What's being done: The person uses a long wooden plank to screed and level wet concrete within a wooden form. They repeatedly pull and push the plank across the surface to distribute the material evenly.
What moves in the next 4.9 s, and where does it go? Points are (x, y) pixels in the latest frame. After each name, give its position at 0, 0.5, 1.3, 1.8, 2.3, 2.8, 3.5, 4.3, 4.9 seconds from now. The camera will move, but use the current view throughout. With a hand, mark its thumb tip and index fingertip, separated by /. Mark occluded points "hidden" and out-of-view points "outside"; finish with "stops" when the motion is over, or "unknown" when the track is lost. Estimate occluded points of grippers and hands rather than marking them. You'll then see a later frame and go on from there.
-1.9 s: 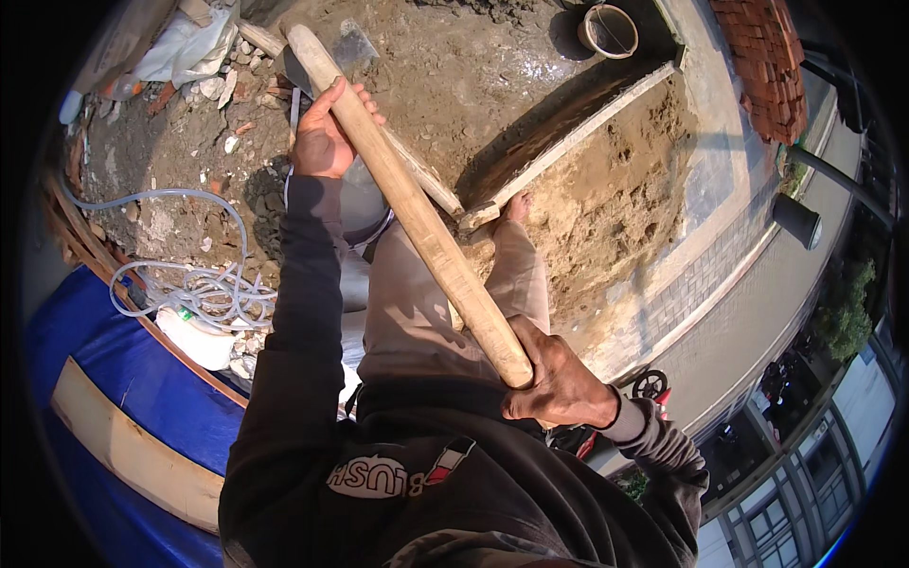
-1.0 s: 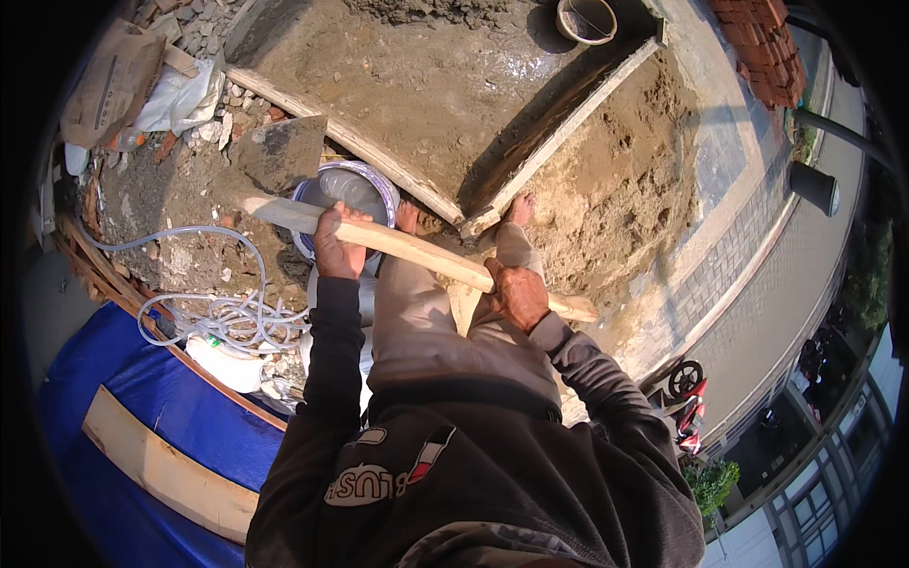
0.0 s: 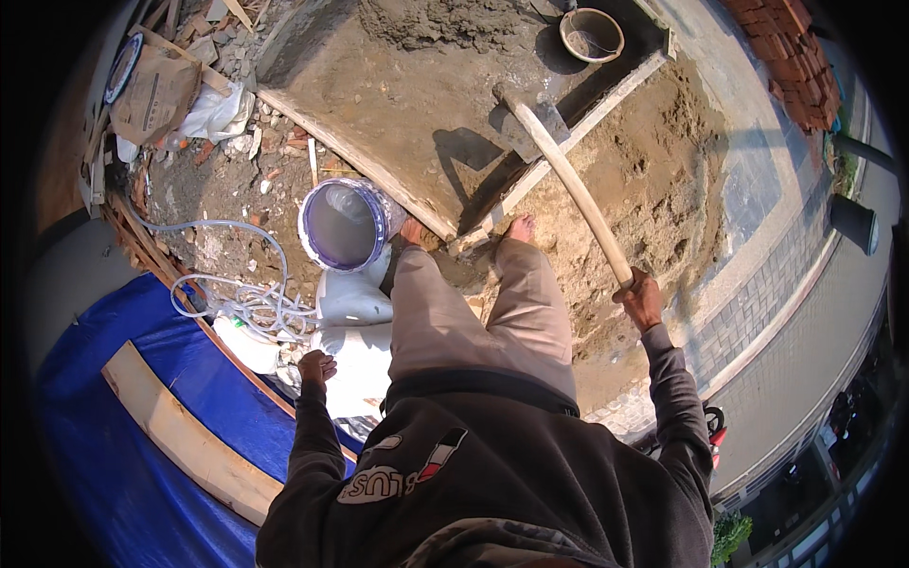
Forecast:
hoe with long pale wooden handle: (555, 156) (603, 155) (571, 153) (576, 156) (568, 163) (570, 169) (559, 166) (551, 162) (558, 162)
left hand: (323, 348)/(325, 347) (386, 350)/(386, 346) (406, 312)/(407, 308) (405, 319)/(405, 314) (407, 323)/(407, 319) (421, 324)/(423, 322) (383, 318)/(385, 309) (348, 334)/(350, 326) (399, 340)/(399, 332)
right hand: (622, 293)/(624, 279) (646, 272)/(649, 269) (632, 244)/(638, 234) (628, 248)/(632, 239) (621, 252)/(628, 237) (613, 249)/(619, 239) (600, 245)/(603, 239) (594, 239)/(600, 229) (603, 233)/(608, 221)

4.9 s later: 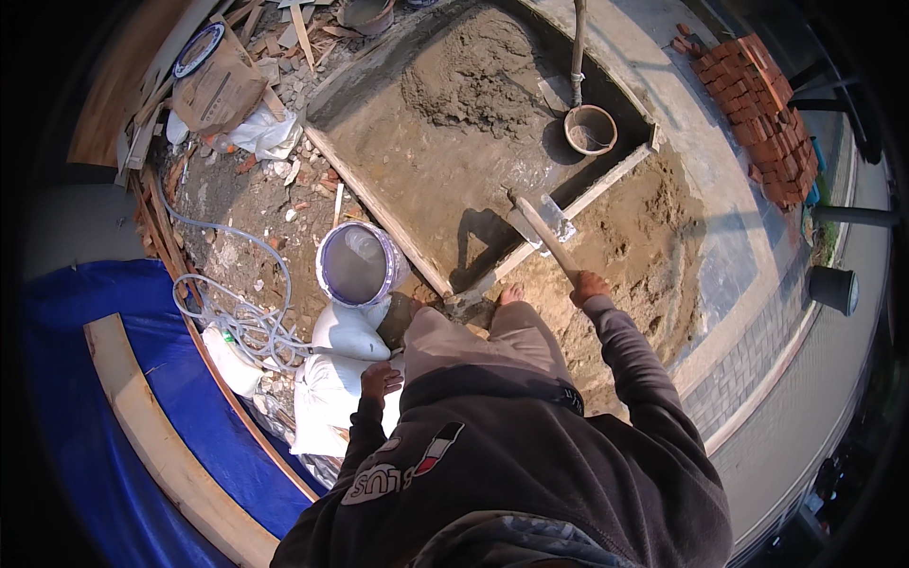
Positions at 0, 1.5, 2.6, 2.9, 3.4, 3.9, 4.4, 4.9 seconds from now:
hoe with long pale wooden handle: (543, 231) (558, 230) (542, 215) (538, 211) (526, 199) (516, 135) (387, 120) (410, 84)
left hand: (388, 368)/(388, 363) (403, 313)/(404, 310) (348, 236)/(353, 238) (346, 234)/(350, 237) (345, 235)/(347, 238) (350, 211)/(354, 215) (320, 239)/(326, 243) (313, 238)/(320, 243)
right hand: (575, 291)/(580, 282) (591, 297)/(596, 288) (578, 284)/(586, 276) (572, 275)/(580, 268) (545, 222)/(531, 233) (526, 146)/(522, 154) (389, 129)/(391, 133) (413, 94)/(417, 100)

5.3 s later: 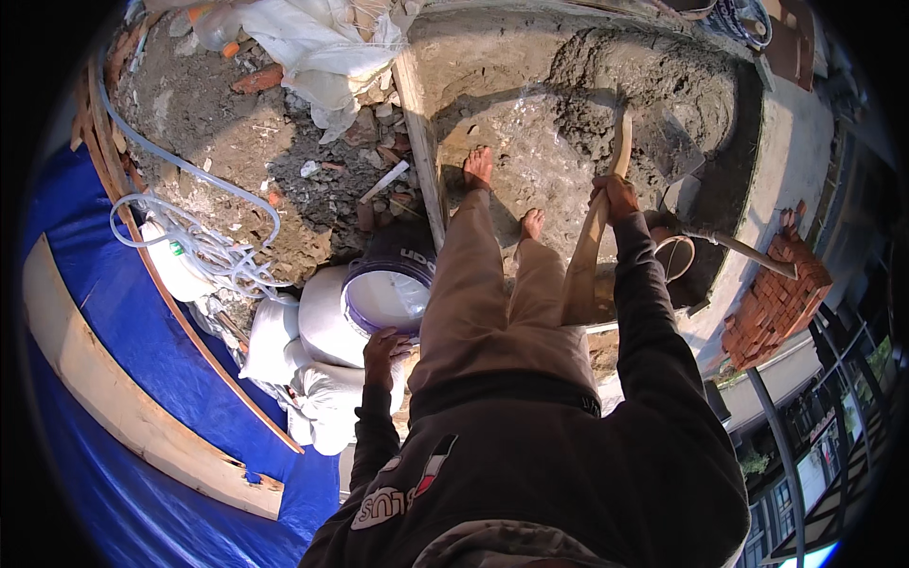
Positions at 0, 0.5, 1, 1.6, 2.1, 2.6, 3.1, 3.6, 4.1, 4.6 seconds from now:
hoe with long pale wooden handle: (616, 173) (615, 185) (582, 152) (648, 164) (482, 139) (621, 157) (565, 149) (554, 140) (585, 161) (515, 168)
left hand: (394, 337)/(395, 328) (382, 318)/(383, 308) (392, 334)/(393, 324) (383, 317)/(384, 309) (391, 332)/(391, 324) (391, 330)/(391, 324) (384, 320)/(384, 312) (389, 327)/(389, 318) unknown
right hand: (600, 179)/(594, 183) (613, 216)/(610, 216) (562, 154)/(557, 157) (636, 189)/(627, 197) (481, 168)/(484, 173) (604, 173)/(598, 177) (558, 181)/(559, 181) (535, 157)/(530, 168) (577, 192)/(576, 194) (513, 206)/(516, 208)

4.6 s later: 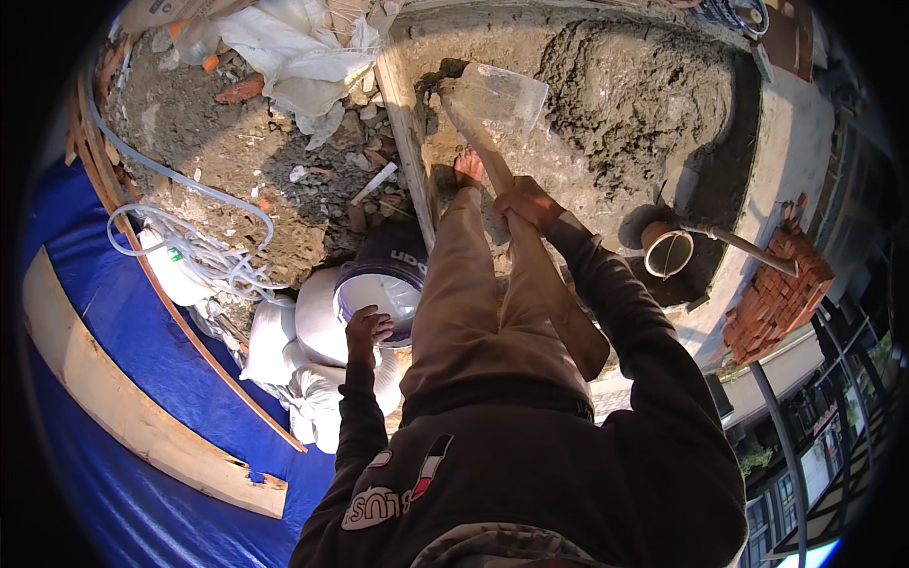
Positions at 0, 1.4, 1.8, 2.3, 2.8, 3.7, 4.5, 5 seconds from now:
hoe with long pale wooden handle: (497, 168) (491, 207) (476, 196) (455, 126) (485, 133) (464, 150) (455, 127) (443, 137)
left hand: (376, 316)/(377, 308) (507, 190)/(508, 191) (525, 194)/(514, 185) (508, 135)/(492, 123) (516, 150)/(504, 150) (500, 164)/(492, 166) (477, 133)/(467, 134) (493, 151)/(484, 148)
right hand: (496, 208)/(500, 209) (581, 334)/(582, 305) (574, 285)/(579, 275) (506, 231)/(508, 220) (493, 248)/(497, 236) (499, 262)/(502, 251) (481, 252)/(485, 237) (488, 245)/(492, 238)

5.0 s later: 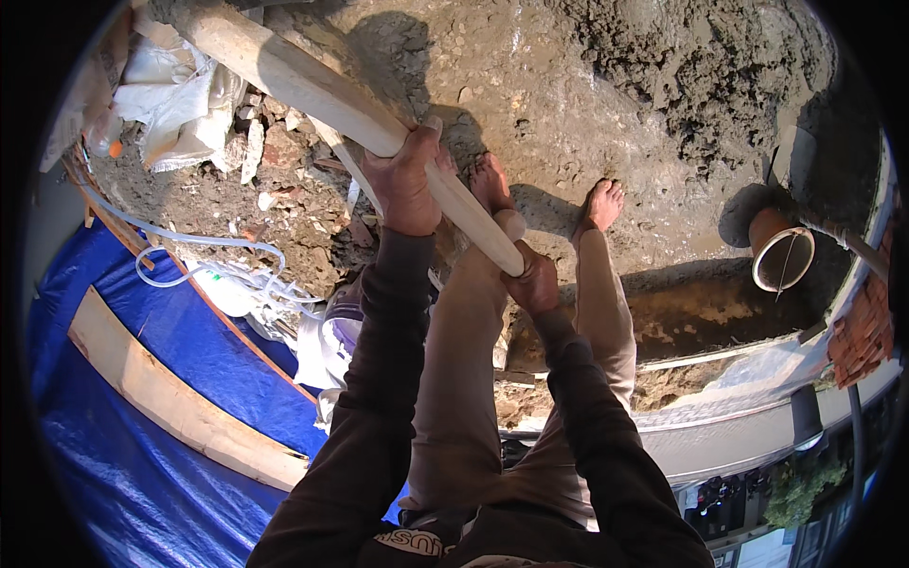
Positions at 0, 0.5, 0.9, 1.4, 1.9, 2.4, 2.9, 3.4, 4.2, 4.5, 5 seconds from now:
hoe with long pale wooden handle: (372, 125) (421, 129) (364, 129) (402, 102) (369, 146) (388, 104) (384, 113) (376, 71) (407, 110) (404, 142) (402, 115)
left hand: (437, 128)/(422, 127) (472, 140)/(461, 145) (433, 131)/(419, 132) (440, 102)/(434, 107) (435, 155)/(422, 157) (424, 95)/(417, 100) (425, 116)/(417, 121) (406, 68)/(399, 72) (435, 99)/(429, 105) (444, 155)/(431, 157) (436, 112)/(430, 117)
right hand: (503, 268)/(508, 257) (509, 304)/(517, 286) (502, 267)/(509, 257) (478, 279)/(489, 265) (494, 298)/(505, 290) (466, 288)/(479, 270) (468, 303)/(482, 282) (436, 301)/(461, 267) (487, 283)/(496, 266) (489, 335)/(494, 318) (483, 289)/(494, 277)

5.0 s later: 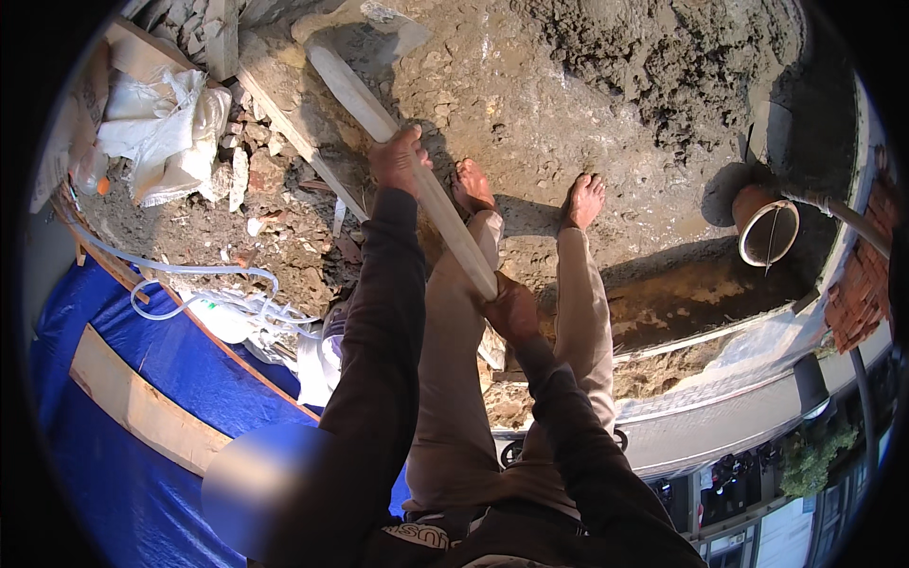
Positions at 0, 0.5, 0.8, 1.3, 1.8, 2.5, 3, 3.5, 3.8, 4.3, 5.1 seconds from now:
hoe with long pale wooden handle: (384, 131) (380, 125) (366, 114) (360, 110) (336, 162) (350, 121) (376, 171) (408, 145) (382, 154) (416, 131) (401, 139)
left hand: (417, 126)/(411, 131) (404, 118)/(397, 122) (389, 99)/(383, 103) (392, 111)/(383, 114) (391, 162)/(381, 166) (378, 88)/(370, 96) (437, 180)/(426, 186) (444, 142)/(435, 146) (444, 163)/(431, 166) (449, 138)/(441, 142) (438, 143)/(432, 145)
right hand: (477, 294)/(486, 281) (465, 308)/(483, 288) (444, 311)/(461, 286) (461, 311)/(471, 287) (503, 324)/(510, 309) (423, 326)/(442, 292) (512, 339)/(517, 328) (488, 326)/(495, 312) (498, 328)/(504, 317) (481, 317)/(480, 296) (497, 320)/(494, 297)

